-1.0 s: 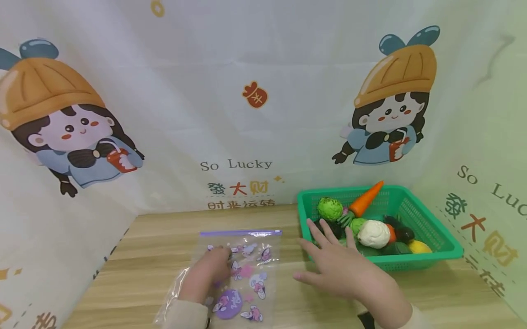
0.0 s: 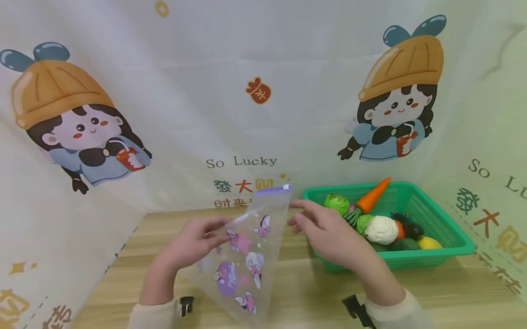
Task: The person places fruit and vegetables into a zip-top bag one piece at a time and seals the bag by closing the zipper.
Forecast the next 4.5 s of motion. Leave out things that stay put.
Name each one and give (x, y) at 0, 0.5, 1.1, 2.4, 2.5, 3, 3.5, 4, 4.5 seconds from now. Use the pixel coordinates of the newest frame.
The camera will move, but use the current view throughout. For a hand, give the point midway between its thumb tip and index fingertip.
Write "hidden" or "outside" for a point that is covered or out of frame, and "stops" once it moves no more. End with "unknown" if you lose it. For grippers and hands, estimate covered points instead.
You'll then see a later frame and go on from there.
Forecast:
clear zip-top bag with purple zipper: (243, 256) (260, 260) (268, 261) (277, 270) (274, 271) (261, 262) (275, 268) (280, 268) (279, 270)
left hand: (232, 229) (245, 237) (262, 226) (276, 239) (270, 238) (223, 234) (249, 247) (241, 246) (249, 240)
right hand: (283, 209) (289, 217) (276, 223) (284, 242) (288, 237) (297, 220) (294, 223) (303, 218) (300, 219)

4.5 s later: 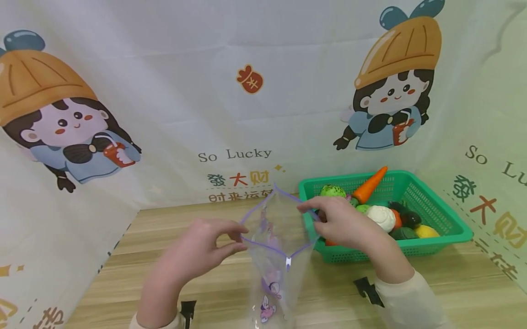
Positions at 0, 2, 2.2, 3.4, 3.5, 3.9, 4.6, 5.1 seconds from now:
clear zip-top bag with purple zipper: (276, 265) (289, 267) stops
white cauliflower: (380, 218) (380, 218) (379, 219) (375, 220) (375, 221) (377, 219) (336, 194) (294, 223)
right hand: (296, 212) (297, 216) (309, 205) (355, 214) (354, 215) (355, 213) (323, 189) (284, 213)

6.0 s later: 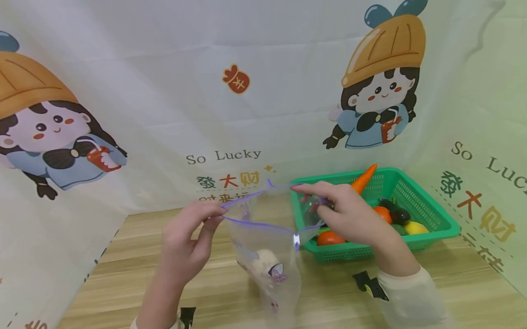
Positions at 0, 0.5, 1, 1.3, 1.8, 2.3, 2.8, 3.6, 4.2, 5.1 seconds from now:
orange carrot with green top: (361, 181) (361, 181) (361, 181) (361, 181) (360, 178) (361, 178) (333, 182) (278, 153) hidden (244, 289)
left hand: (223, 212) (230, 210) (229, 211) (229, 213) (230, 213) (232, 214) (232, 215) stops
right hand: (294, 194) (286, 191) (296, 188) (296, 189) (331, 206) (331, 206) (316, 175) (314, 135) (280, 186) (276, 238)

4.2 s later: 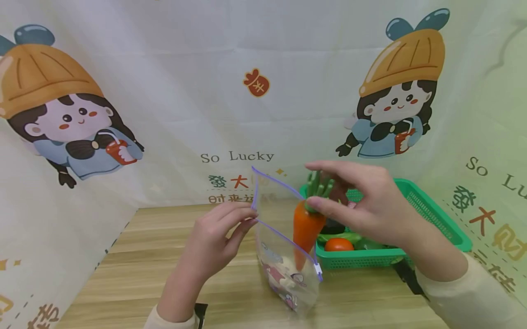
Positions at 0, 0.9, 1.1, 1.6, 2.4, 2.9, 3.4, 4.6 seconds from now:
orange carrot with green top: (307, 226) (297, 275) (300, 273) (296, 281) (298, 281) (294, 279) (298, 279) (299, 278)
dark purple eggplant: (410, 224) (410, 224) (410, 224) (410, 224) (406, 222) (405, 222) (404, 221) (396, 212)
left hand: (251, 215) (252, 216) (252, 215) (262, 235) stops
right hand: (301, 188) (291, 239) (294, 242) (292, 252) (365, 203) (383, 222) (382, 224) (396, 195)

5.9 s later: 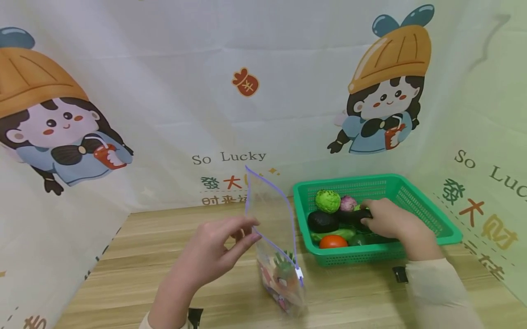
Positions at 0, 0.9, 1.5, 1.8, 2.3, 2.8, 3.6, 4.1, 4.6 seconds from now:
orange carrot with green top: (286, 279) (285, 277) (288, 279) (289, 279) (296, 279) (292, 282) (298, 275) stops
dark purple eggplant: (358, 217) (343, 189) (298, 218) (289, 227) (278, 242) (273, 246) (276, 252) stops
left hand: (254, 228) (250, 229) (251, 229) (251, 230) (251, 230) (244, 220) stops
right hand: (346, 210) (360, 172) (296, 212) (285, 224) (287, 243) (290, 234) (325, 200) (326, 224) (315, 231)

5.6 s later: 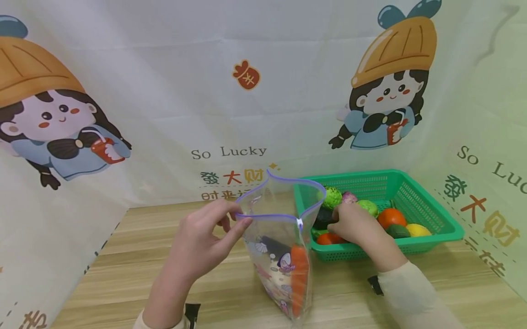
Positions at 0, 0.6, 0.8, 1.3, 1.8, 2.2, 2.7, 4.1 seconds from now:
dark green lime: (363, 236) (363, 236) (363, 236) (367, 233) (372, 232) (349, 166) (295, 178) (270, 241)
right hand: (320, 227) (327, 220) (336, 216) (341, 224) (339, 226) (324, 171) (275, 178) (288, 165)

